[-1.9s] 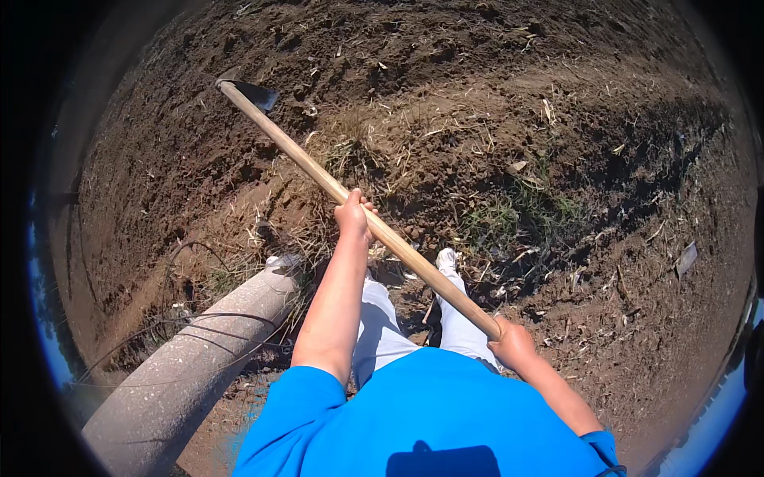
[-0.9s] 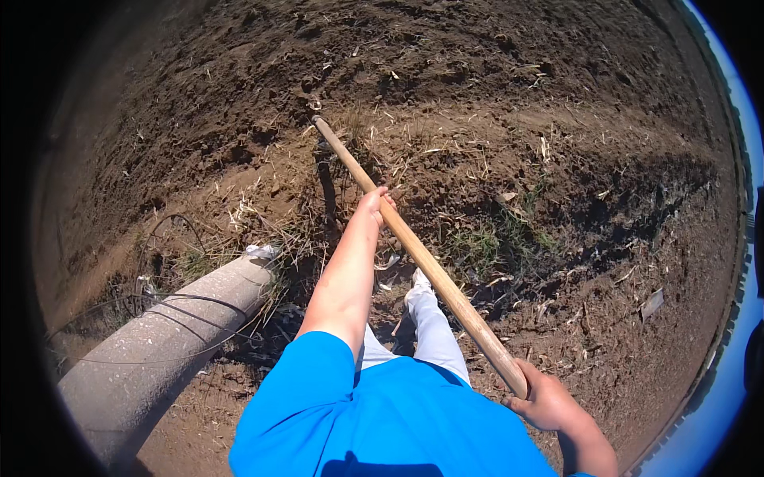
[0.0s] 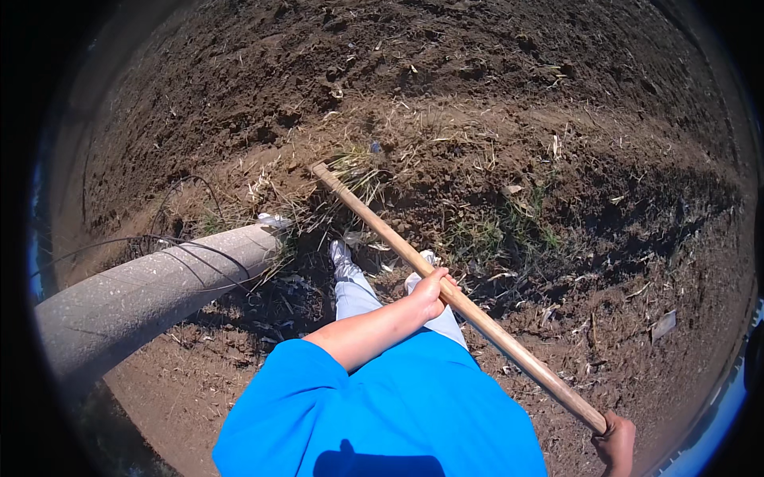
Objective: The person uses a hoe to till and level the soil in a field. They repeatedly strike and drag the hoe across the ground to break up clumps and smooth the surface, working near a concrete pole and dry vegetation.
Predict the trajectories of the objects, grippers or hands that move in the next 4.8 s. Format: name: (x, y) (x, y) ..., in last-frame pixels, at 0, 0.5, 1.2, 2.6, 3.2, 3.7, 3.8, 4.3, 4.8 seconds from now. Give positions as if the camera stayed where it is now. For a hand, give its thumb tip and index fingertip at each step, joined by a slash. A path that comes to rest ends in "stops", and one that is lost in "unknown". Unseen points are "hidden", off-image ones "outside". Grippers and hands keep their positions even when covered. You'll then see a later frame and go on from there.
hoe with a long wooden handle: (427, 271) (450, 277) (459, 276) (429, 160) (483, 224) (421, 174) (408, 149) (489, 186) (535, 227)
left hand: (445, 268)/(448, 275) (468, 272)/(471, 281) (448, 253)/(451, 260) (455, 165)/(452, 174) (511, 228)/(512, 233) (439, 176)/(443, 183) (430, 155)/(436, 163) (494, 193)/(494, 200) (540, 236)/(539, 240)
right hand: (599, 437)/(605, 430) (636, 424)/(644, 415) (653, 404)/(659, 383) (553, 240)/(557, 230) (641, 325)/(641, 311) (578, 281)/(582, 272) (553, 251)/(557, 240) (586, 286)/(591, 277) (649, 373)/(655, 369)

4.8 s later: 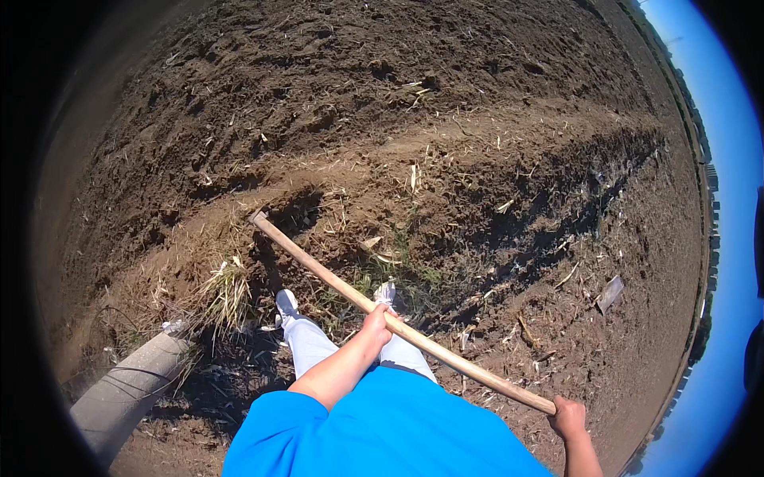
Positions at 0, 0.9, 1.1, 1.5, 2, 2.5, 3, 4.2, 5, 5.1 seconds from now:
hoe with a long wooden handle: (364, 303) (341, 270) (381, 294) (512, 316) (550, 301) (600, 250) (622, 226) (596, 183) (590, 150) (593, 152)
left hand: (383, 303)/(383, 307) (353, 267)/(355, 274) (353, 258)/(354, 266) (457, 263)/(456, 268) (487, 249)/(488, 256) (528, 227)/(531, 231) (572, 211)/(576, 214) (589, 190)/(591, 192) (585, 153)/(585, 156) (584, 154)/(583, 158)
right hand: (548, 415)/(554, 411) (449, 348)/(449, 344) (517, 401)/(519, 393) (610, 422)/(617, 412) (627, 377)/(636, 360) (675, 292)/(677, 279) (677, 275)/(677, 265) (656, 212)/(657, 206) (636, 172)/(636, 170) (641, 176)/(641, 173)

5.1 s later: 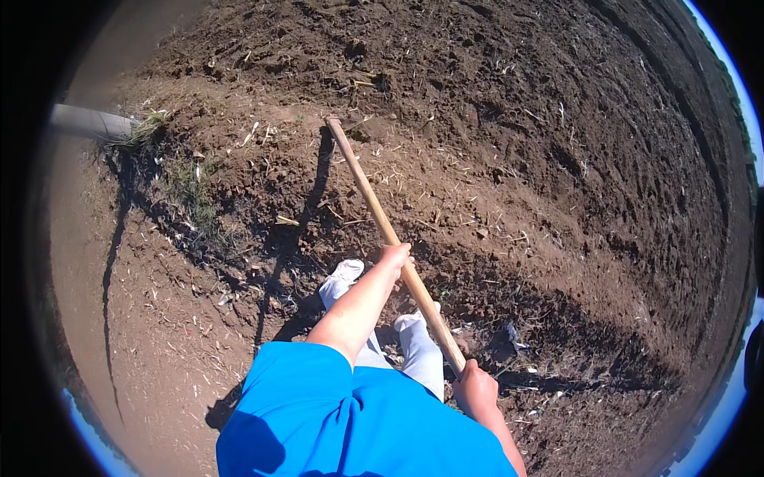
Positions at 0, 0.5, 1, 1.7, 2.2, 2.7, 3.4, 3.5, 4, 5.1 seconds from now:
hoe with a long wooden handle: (390, 237) (424, 279) (402, 280) (444, 254) (477, 312) (459, 291) (484, 287) (488, 294) (475, 316) (549, 322)
left hand: (410, 245)/(407, 249) (436, 274)/(435, 281) (444, 325)/(442, 330) (460, 259)/(455, 264) (487, 311)/(487, 317) (482, 307)/(483, 314) (511, 321)/(510, 326) (508, 312)/(506, 316) (502, 354)/(501, 357) (555, 327)/(553, 330)
right hand: (460, 380)/(468, 375) (519, 432)/(528, 429) (509, 449)/(517, 448) (511, 382)/(518, 377) (567, 438)/(572, 437) (549, 427)/(555, 425) (534, 416)/(543, 410) (542, 431)/(551, 427) outside (581, 433)/(587, 429)

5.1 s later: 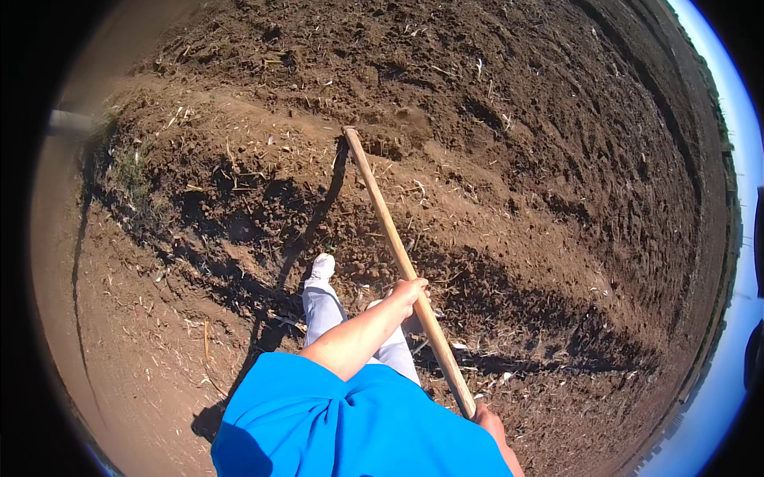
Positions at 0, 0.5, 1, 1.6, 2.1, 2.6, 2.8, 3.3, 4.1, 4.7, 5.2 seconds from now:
hoe with a long wooden handle: (403, 262) (394, 289) (372, 226) (483, 296) (476, 305) (504, 301) (510, 300) (528, 305) (532, 346) (544, 258) (549, 306)
left hand: (425, 275)/(424, 280) (427, 337)/(426, 340) (380, 218)/(380, 229) (479, 293)/(477, 301) (451, 265)/(450, 274) (474, 265)/(473, 273) (480, 266)/(480, 273) (513, 296)/(510, 299) (529, 341)/(529, 346) (532, 249)/(531, 257) (540, 303)/(538, 307)
right hand: (466, 424)/(477, 419) outside (477, 374)/(483, 370) (518, 424)/(525, 420) (507, 398)/(505, 394) (539, 379)/(539, 377) (551, 375)/(551, 372) (571, 394)/(573, 389) (600, 417)/(603, 418) (575, 334)/(578, 329) (593, 404)/(596, 403)

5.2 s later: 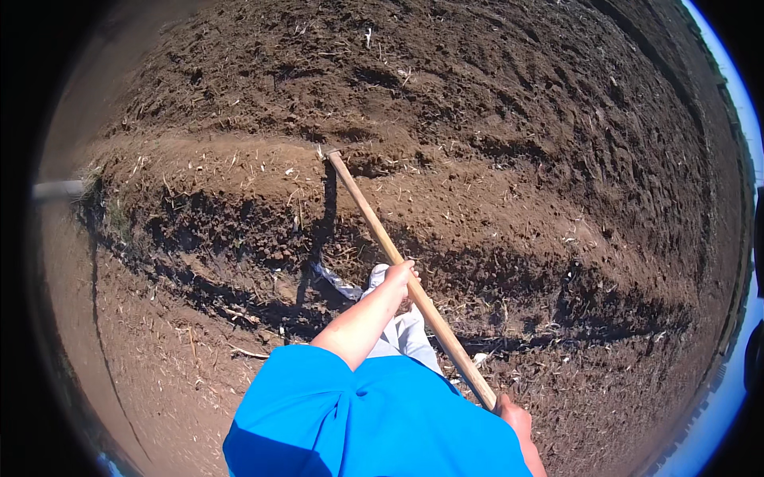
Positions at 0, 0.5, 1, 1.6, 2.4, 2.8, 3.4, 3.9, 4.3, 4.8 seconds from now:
hoe with a long wooden handle: (396, 261) (408, 311) (355, 240) (510, 285) (500, 331) (489, 279) (530, 281) (554, 273) (559, 270) (552, 317)
left hand: (412, 260)/(411, 266) (432, 320)/(432, 325) (366, 230)/(368, 239) (517, 288)/(517, 293) (515, 334)/(513, 337) (465, 247)/(466, 258) (543, 290)/(540, 293) (549, 274)/(549, 277) (527, 236)/(529, 244) (566, 319)/(565, 324)
right hand: (493, 412)/(501, 410) outside/(561, 466) (506, 345)/(508, 342) (577, 382)/(581, 378) (604, 436)/(606, 437) (576, 342)/(578, 340) (618, 390)/(618, 388) (599, 343)/(601, 331) (613, 333)/(611, 319) (634, 399)/(635, 388)

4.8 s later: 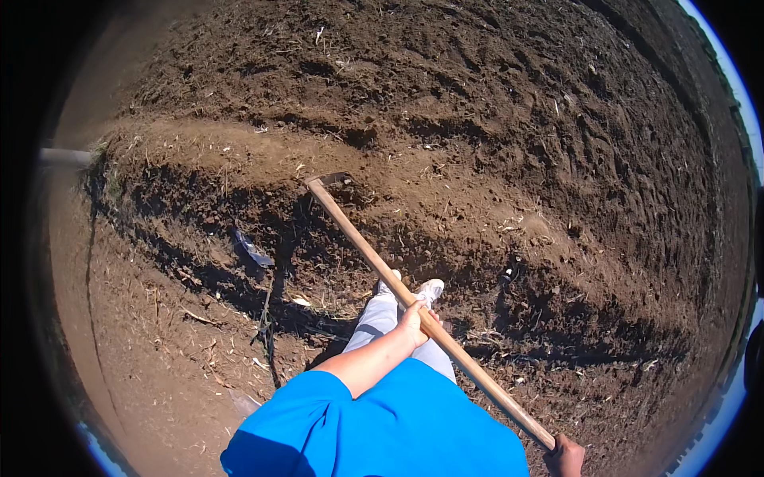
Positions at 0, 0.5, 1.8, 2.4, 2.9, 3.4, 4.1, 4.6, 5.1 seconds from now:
hoe with a long wooden handle: (406, 296) (318, 198) (430, 305) (368, 210) (506, 269) (520, 290) (520, 322) (541, 262) (585, 309)
left hand: (431, 304)/(431, 311) (341, 193)/(344, 204) (450, 314)/(448, 319) (383, 205)/(384, 215) (512, 275)/(515, 283) (494, 258)/(493, 263) (511, 303)/(509, 308) (498, 223)/(499, 233) (570, 307)/(567, 311)
right hand: (547, 451)/(552, 434) (480, 329)/(485, 323) outside (516, 346)/(519, 343) (578, 376)/(584, 369) (592, 409)/(597, 406) (610, 420)/(613, 421) (597, 329)/(598, 327) (619, 408)/(621, 407)

